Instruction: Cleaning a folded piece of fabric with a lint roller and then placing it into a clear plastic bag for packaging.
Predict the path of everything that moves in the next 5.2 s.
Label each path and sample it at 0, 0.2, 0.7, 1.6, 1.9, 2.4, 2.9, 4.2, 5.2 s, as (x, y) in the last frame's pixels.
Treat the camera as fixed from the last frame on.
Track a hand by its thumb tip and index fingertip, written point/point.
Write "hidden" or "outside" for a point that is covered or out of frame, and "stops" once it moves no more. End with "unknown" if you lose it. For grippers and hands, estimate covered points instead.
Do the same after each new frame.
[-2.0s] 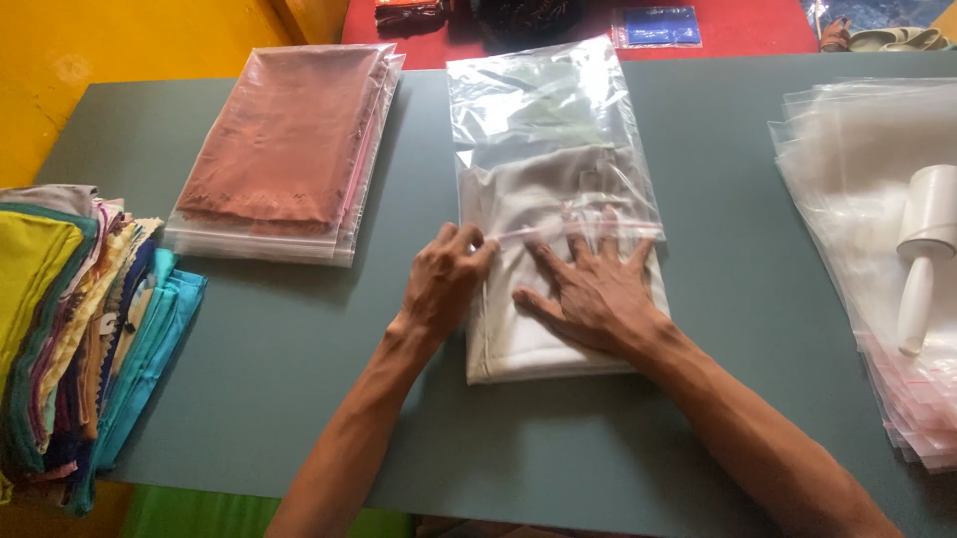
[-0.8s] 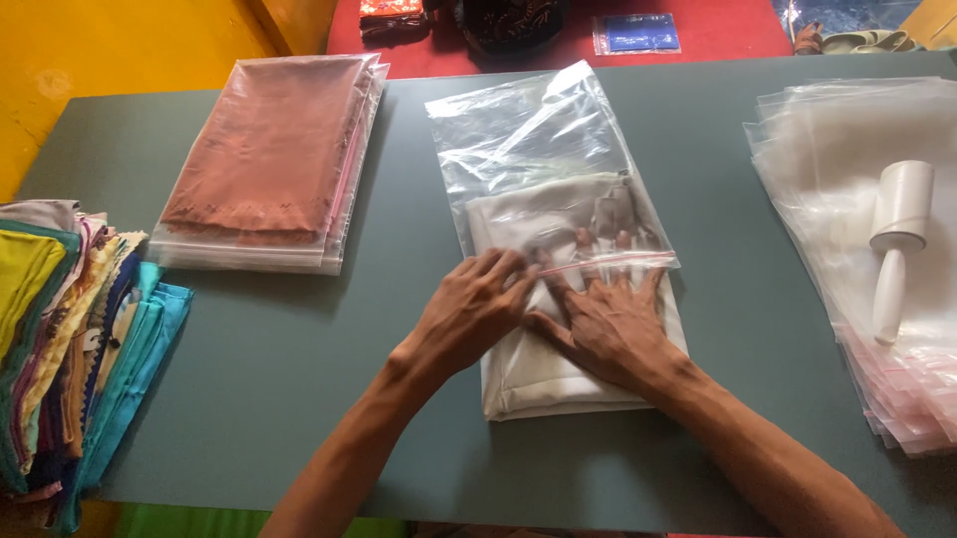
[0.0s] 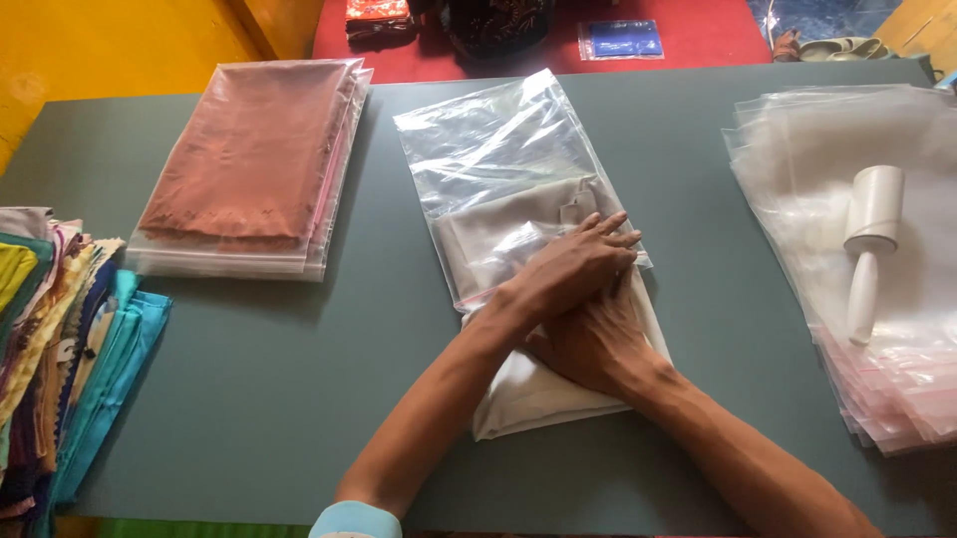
folded white fabric: (541, 299) (539, 297) (543, 253) (555, 232) (541, 283) (541, 276) (533, 225) (539, 223) (526, 216)
clear plastic zip bag: (513, 191) (518, 186) (555, 181) (550, 169) (532, 206) (531, 202) (525, 188) (539, 197) (531, 210)
left hand: (617, 263)/(638, 257) (619, 275)/(628, 277) (621, 281)/(632, 261) (464, 285)/(480, 263) (479, 332)/(477, 317) (533, 310)/(572, 277) (551, 311)/(589, 276) (499, 281)/(519, 228) (568, 322)/(603, 294)
right hand: (511, 338)/(537, 282) (521, 321)/(544, 286) (546, 279)/(551, 251) (517, 251)/(532, 198) (505, 307)/(518, 258) (526, 310)/(517, 252) (523, 272)/(522, 234) (510, 239)/(522, 207) (498, 268)/(481, 246)

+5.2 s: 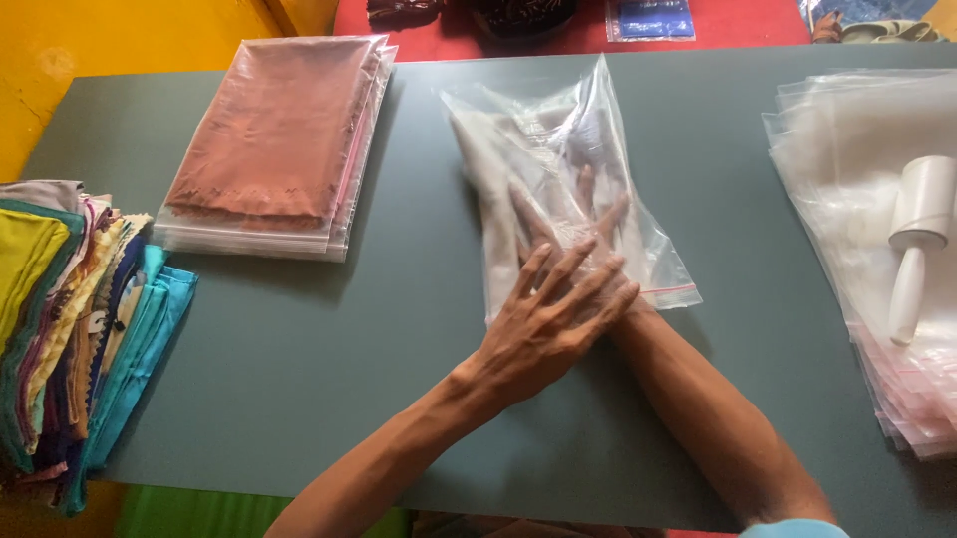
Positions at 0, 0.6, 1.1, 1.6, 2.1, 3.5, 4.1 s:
folded white fabric: (553, 205) (563, 193) (576, 232) (571, 210) (550, 227) (564, 223) (554, 218)
clear plastic zip bag: (561, 199) (567, 186) (582, 219) (580, 211) (562, 238) (568, 233) (560, 229)
left hand: (594, 316)/(634, 288) (524, 295)/(565, 277) (600, 401)/(620, 373) (592, 393)/(615, 364) (593, 396)/(592, 408) (544, 289)/(533, 231) (571, 376)/(576, 260)
right hand: (522, 258)/(505, 234) (529, 208)/(537, 166) (531, 246)/(542, 197) (529, 221)/(539, 184) (507, 241)/(514, 215) (572, 227)/(608, 205) (586, 230)/(614, 227)

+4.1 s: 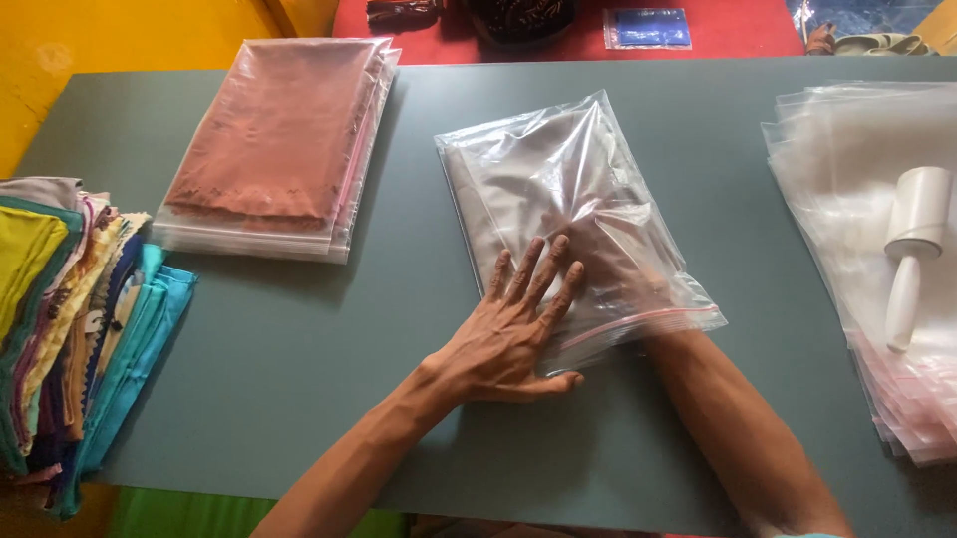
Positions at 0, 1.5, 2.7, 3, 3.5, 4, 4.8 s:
folded white fabric: (556, 224) (571, 224) (575, 230) (574, 256) stops
clear plastic zip bag: (564, 235) (580, 236) (577, 249) (578, 278) (575, 276) stops
left hand: (576, 382)/(583, 266) (561, 373)/(608, 303) (555, 344)/(543, 257) (547, 304)/(541, 244) (556, 221)/(536, 170) (561, 228)/(538, 178) (554, 174)/(527, 149)
right hand: (588, 236)/(616, 233) (536, 179)/(580, 170) (620, 331)/(626, 268) (609, 313)/(614, 251) (565, 220)/(589, 168) (565, 215)/(592, 170) (563, 173)/(581, 147)

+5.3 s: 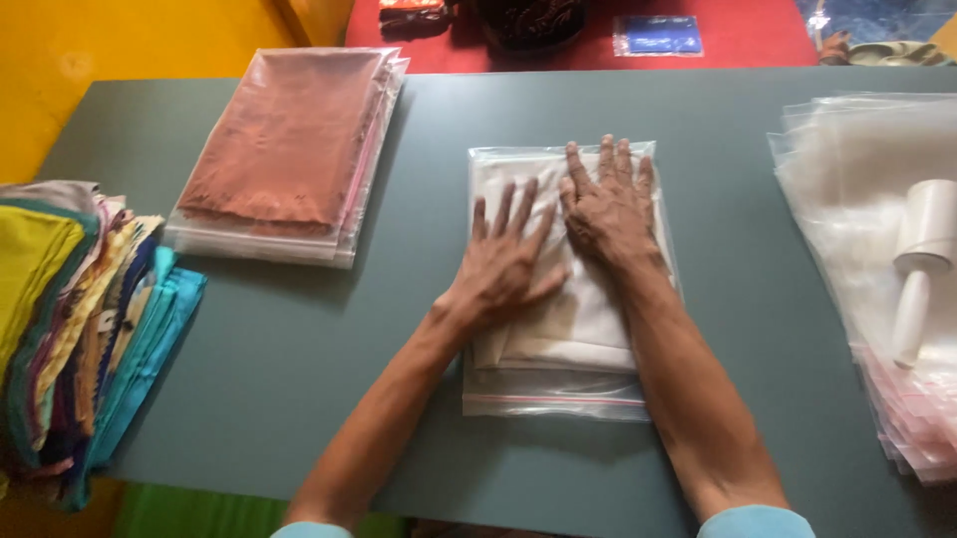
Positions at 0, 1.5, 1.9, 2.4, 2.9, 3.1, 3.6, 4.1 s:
folded white fabric: (565, 260) (566, 215) (561, 206) stops
clear plastic zip bag: (567, 276) (567, 226) (563, 216) stops
left hand: (566, 271)/(550, 204) (463, 309)/(468, 316) (451, 286)/(461, 296) (436, 285)/(453, 297) (444, 295)/(453, 311) (458, 303)/(467, 310) (468, 309)/(470, 319) (459, 302)/(466, 314)
right hand: (563, 180)/(572, 146) (658, 363)/(655, 353) (657, 333)/(643, 333) (671, 317)/(658, 329) (645, 331)/(642, 329) (654, 321)/(642, 331) (637, 329)/(626, 334) (643, 329)/(627, 332)

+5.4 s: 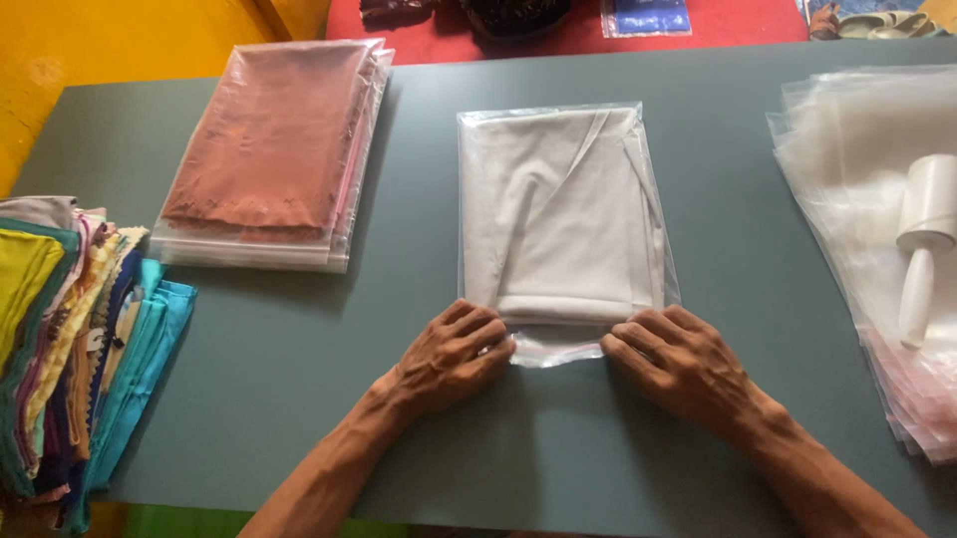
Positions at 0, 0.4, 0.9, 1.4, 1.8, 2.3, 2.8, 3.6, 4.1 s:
folded white fabric: (561, 215) (561, 211) (564, 219) (570, 238) (570, 236) (589, 232) (542, 270) (546, 263) (546, 263)
clear plastic zip bag: (561, 229) (563, 225) (569, 234) (572, 251) (570, 245) (620, 257) (555, 296) (548, 287) (548, 284)
left hand: (511, 348)/(506, 354) (517, 341)/(519, 346) (538, 351)/(540, 358) (525, 362)/(531, 367) (525, 405)/(514, 349) (445, 290)/(429, 244) (515, 313)/(482, 253) (541, 195)/(509, 162) (540, 194)/(512, 163)
right hand: (614, 348)/(607, 347) (599, 344)/(600, 347) (580, 359)/(574, 358) (603, 362)/(585, 359) (582, 338)/(559, 320) (742, 289)/(743, 276) (634, 352)/(633, 286) (548, 203)/(550, 162) (545, 204)/(545, 168)

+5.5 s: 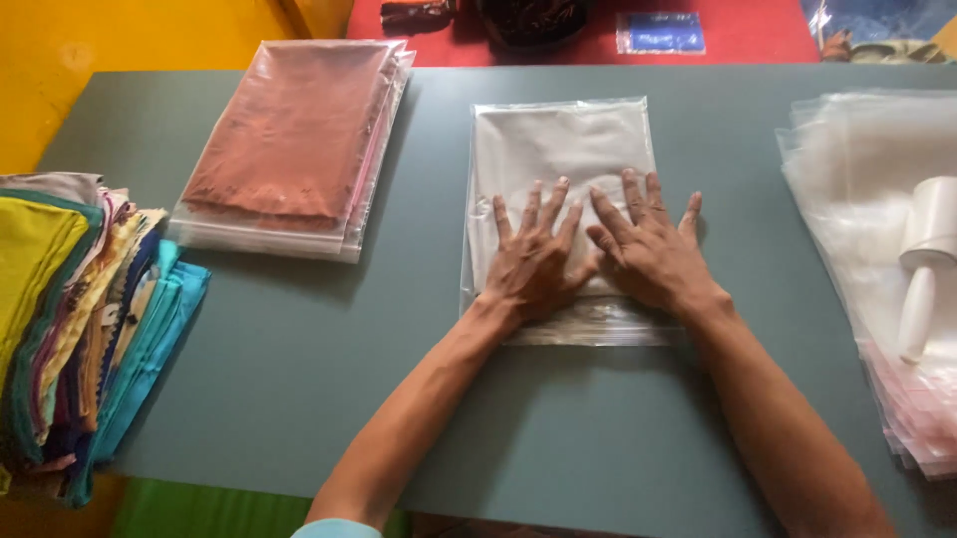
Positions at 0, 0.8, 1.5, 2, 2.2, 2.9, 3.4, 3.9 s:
folded white fabric: (564, 205) (559, 198) (570, 203) (560, 215) (557, 217) (557, 228) (334, 152) (303, 143)
clear plastic zip bag: (565, 220) (559, 211) (572, 216) (560, 221) (557, 226) (556, 255) (335, 178) (298, 159)
left hand: (595, 260)/(577, 205) (523, 339)/(516, 314) (531, 326)/(531, 335) (478, 305)/(471, 321) (495, 347)/(456, 328) (471, 243)/(459, 238) (256, 132)/(250, 111) (323, 218)/(301, 169)
right hand: (588, 231)/(590, 191) (598, 325)/(596, 321) (555, 339)/(566, 332) (612, 326)/(666, 335) (625, 336)/(659, 332) (633, 227)/(637, 213) (413, 128)/(433, 112) (445, 219)/(443, 185)

